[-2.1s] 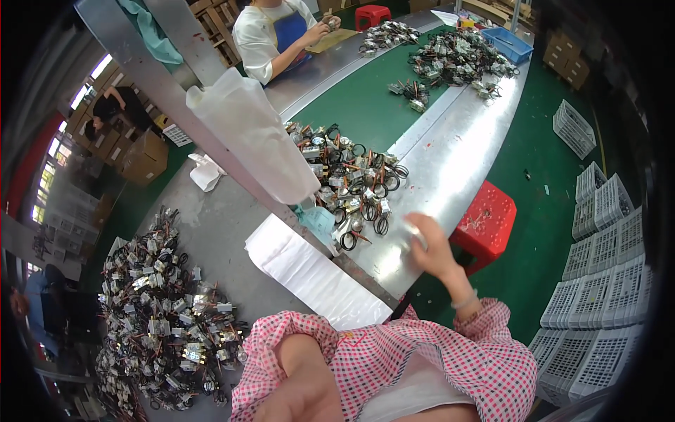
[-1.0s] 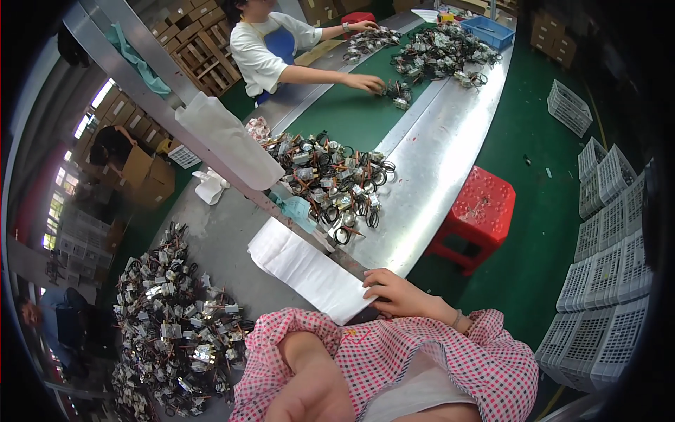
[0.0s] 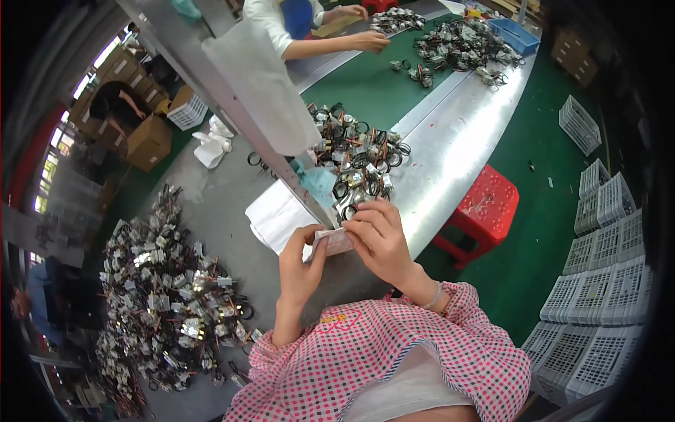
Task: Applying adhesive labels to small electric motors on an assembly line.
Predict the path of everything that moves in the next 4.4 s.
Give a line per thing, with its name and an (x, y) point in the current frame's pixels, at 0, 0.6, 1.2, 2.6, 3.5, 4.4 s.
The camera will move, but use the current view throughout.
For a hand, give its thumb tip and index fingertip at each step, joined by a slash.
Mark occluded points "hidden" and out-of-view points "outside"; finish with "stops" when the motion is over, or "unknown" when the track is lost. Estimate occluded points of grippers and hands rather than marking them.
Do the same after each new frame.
white label backing strip: (290, 224) (288, 222) (291, 222) (284, 221) (282, 221) (272, 222)
red-edged adhesive label: hidden hidden hidden hidden (387, 177) (370, 197)
left hand: (325, 240)/(321, 230) (326, 234)/(321, 236) (323, 237)/(319, 237) (326, 255)/(325, 246) (305, 245)/(294, 234) (331, 249)/(323, 248)
right hand: (355, 233)/(350, 222) (350, 236)/(346, 229) (350, 234)/(343, 213) (344, 251)/(337, 234) (346, 234)/(390, 181) (345, 239)/(365, 196)

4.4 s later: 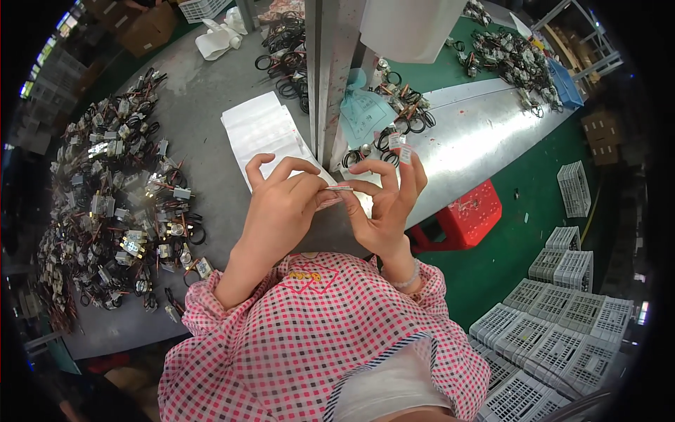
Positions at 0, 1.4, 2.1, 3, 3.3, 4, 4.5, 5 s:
white label backing strip: (269, 137) (268, 147) (267, 144) (289, 163) stops
red-edged adhesive label: hidden hidden (371, 196) (403, 196) (394, 192) hidden hidden (340, 244)
red-edged adhesive label: hidden hidden hidden (417, 186) (410, 172) hidden hidden (353, 207)
red-edged adhesive label: (397, 141) hidden (447, 193) (485, 175) (460, 152) hidden hidden (410, 131)
red-edged adhesive label: (405, 155) hidden (455, 236) (510, 204) (486, 161) hidden hidden (461, 122)
left hand: (329, 195)/(321, 190) (327, 202)/(324, 190) (318, 194)/(315, 185) (246, 196)/(244, 177) (187, 202)/(182, 186) (99, 172)/(89, 174) (92, 176)/(88, 161) (207, 195)/(230, 142)
right hand: (351, 189)/(406, 152) (350, 208)/(353, 232) (376, 204)/(423, 197) (405, 199)/(495, 190) (403, 194)/(487, 165) (417, 202)/(483, 148) (393, 199)/(460, 138) (350, 240)/(457, 134)

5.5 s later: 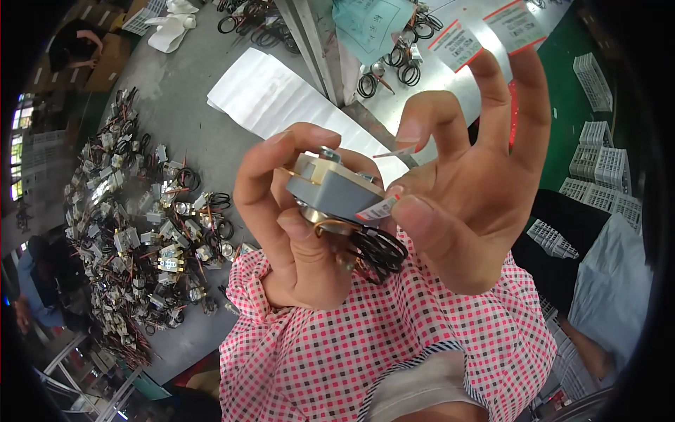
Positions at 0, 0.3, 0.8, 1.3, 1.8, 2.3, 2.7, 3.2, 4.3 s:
small gray motor with coiled black lead: (332, 190) (319, 186) (313, 193) (316, 193) (314, 189) (312, 184) (315, 183) (318, 181) (321, 176)
left hand: (280, 229)/(260, 132) (270, 223)/(250, 129) (247, 219)/(228, 139) (263, 237)/(226, 140) (267, 237)/(235, 133) (258, 222)/(239, 126) unknown

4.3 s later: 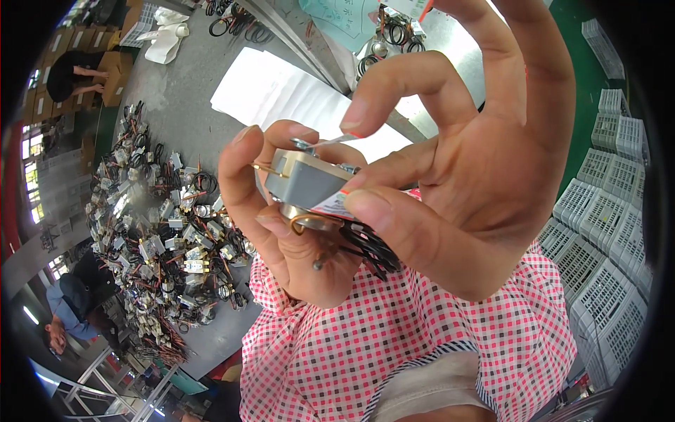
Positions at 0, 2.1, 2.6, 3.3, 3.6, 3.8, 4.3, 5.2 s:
small gray motor with coiled black lead: (310, 184) (313, 152) (355, 201) (535, 61) (223, 70) (197, 165) (265, 107) (362, 90)
small gray motor with coiled black lead: hidden hidden hidden (574, 282) (558, 194) (522, 204) (428, 93) (462, 51)
red-edged adhesive label: hidden (338, 164) (379, 258) (532, 85) hidden hidden hidden hidden
red-edged adhesive label: hidden hidden hidden hidden hidden outside (402, 26) hidden
red-edged adhesive label: hidden hidden hidden hidden hidden (543, 20) (453, 16) hidden
red-edged adhesive label: hidden (486, 24) hidden hidden hidden (569, 34) (477, 7) hidden
left hand: (258, 232)/(237, 132) (265, 190)/(263, 118) (281, 235)/(306, 119) unknown

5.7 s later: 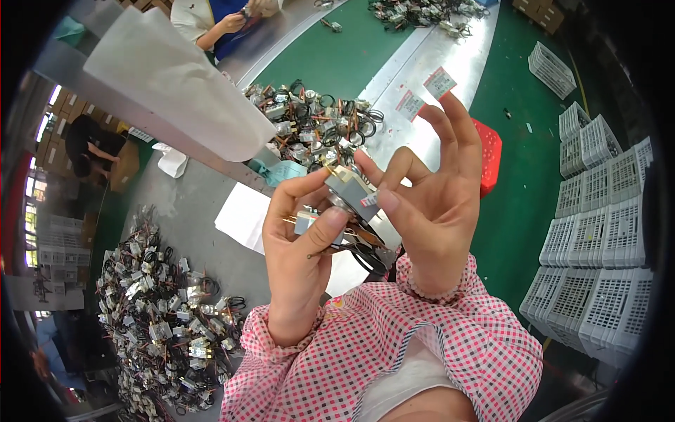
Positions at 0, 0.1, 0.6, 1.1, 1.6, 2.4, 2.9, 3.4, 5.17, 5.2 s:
small gray motor with coiled black lead: (312, 225) (313, 224) (312, 229) (312, 226) (313, 224) (316, 222) (316, 225) (308, 260) hidden hidden
small gray motor with coiled black lead: (351, 193) (353, 192) (349, 200) (343, 197) (346, 198) (347, 198) (345, 195) (336, 249) hidden hidden
red-edged adhesive label: (370, 199) (372, 199) (367, 210) (356, 210) (358, 210) (361, 206) (359, 203) hidden hidden hidden
red-edged adhesive label: (410, 104) (411, 109) (408, 124) (405, 127) (402, 129) (409, 122) (423, 134) (406, 106) hidden hidden
red-edged adhesive label: (440, 82) (440, 86) hidden hidden hidden hidden (450, 132) (442, 102) (458, 126) (461, 125)
left hand: (342, 211)/(323, 170) (342, 212)/(320, 172) (315, 224)/(316, 177) (298, 227)/(307, 170) (298, 230)/(313, 171) (313, 222)/(319, 174) (331, 212)/(313, 178) (320, 258)/(303, 221) (108, 277)/(104, 278) (100, 285)/(98, 285)
right hand: (385, 193)/(447, 96) (388, 191)/(447, 98) (381, 215)/(445, 116) (376, 227)/(436, 131) (376, 226)/(432, 132) (376, 212)/(428, 124) (386, 205)/(442, 138) (385, 190)/(441, 116) (446, 145)/(459, 130) (448, 146)/(461, 131)

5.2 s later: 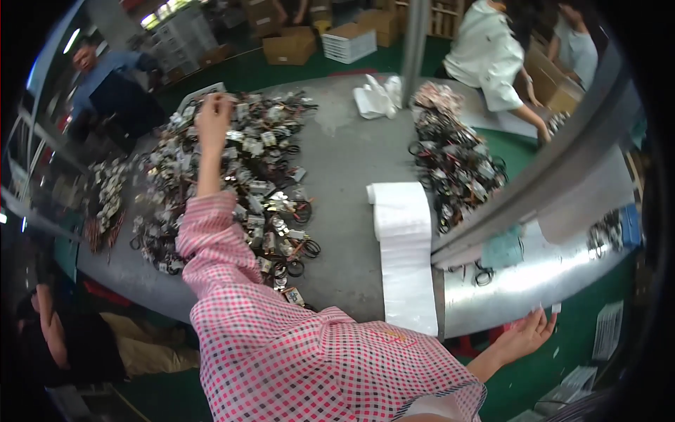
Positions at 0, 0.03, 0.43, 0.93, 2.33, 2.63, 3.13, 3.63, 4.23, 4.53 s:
small gray motor with copper probe: (216, 103) (209, 102) (256, 134) (462, 300) (454, 295) (455, 293) (457, 289) (490, 314) hidden hidden
red-edged adhesive label: hidden hidden (523, 307) (483, 323) (470, 308) (470, 306) (469, 300) hidden hidden hidden
red-edged adhesive label: (556, 308) (557, 309) (551, 298) (535, 272) (516, 260) (516, 259) (534, 268) (518, 265) hidden hidden
left hand: (232, 101)/(225, 98) (218, 98)/(214, 95) (238, 124)/(264, 110) (453, 329)/(474, 256) (441, 326)/(454, 261) (455, 324)/(448, 258) (463, 308)/(448, 256) (455, 323)/(489, 273) (279, 134)/(275, 122) (263, 129)/(262, 117)
right hand: (541, 311)/(552, 311) (541, 313)/(552, 312) (530, 311)/(550, 302) (494, 325)/(538, 270) (486, 310)/(521, 261) (486, 308)/(522, 262) (490, 307)/(525, 277) (500, 321)/(522, 274) (503, 215)/(524, 206) (490, 215)/(517, 205)

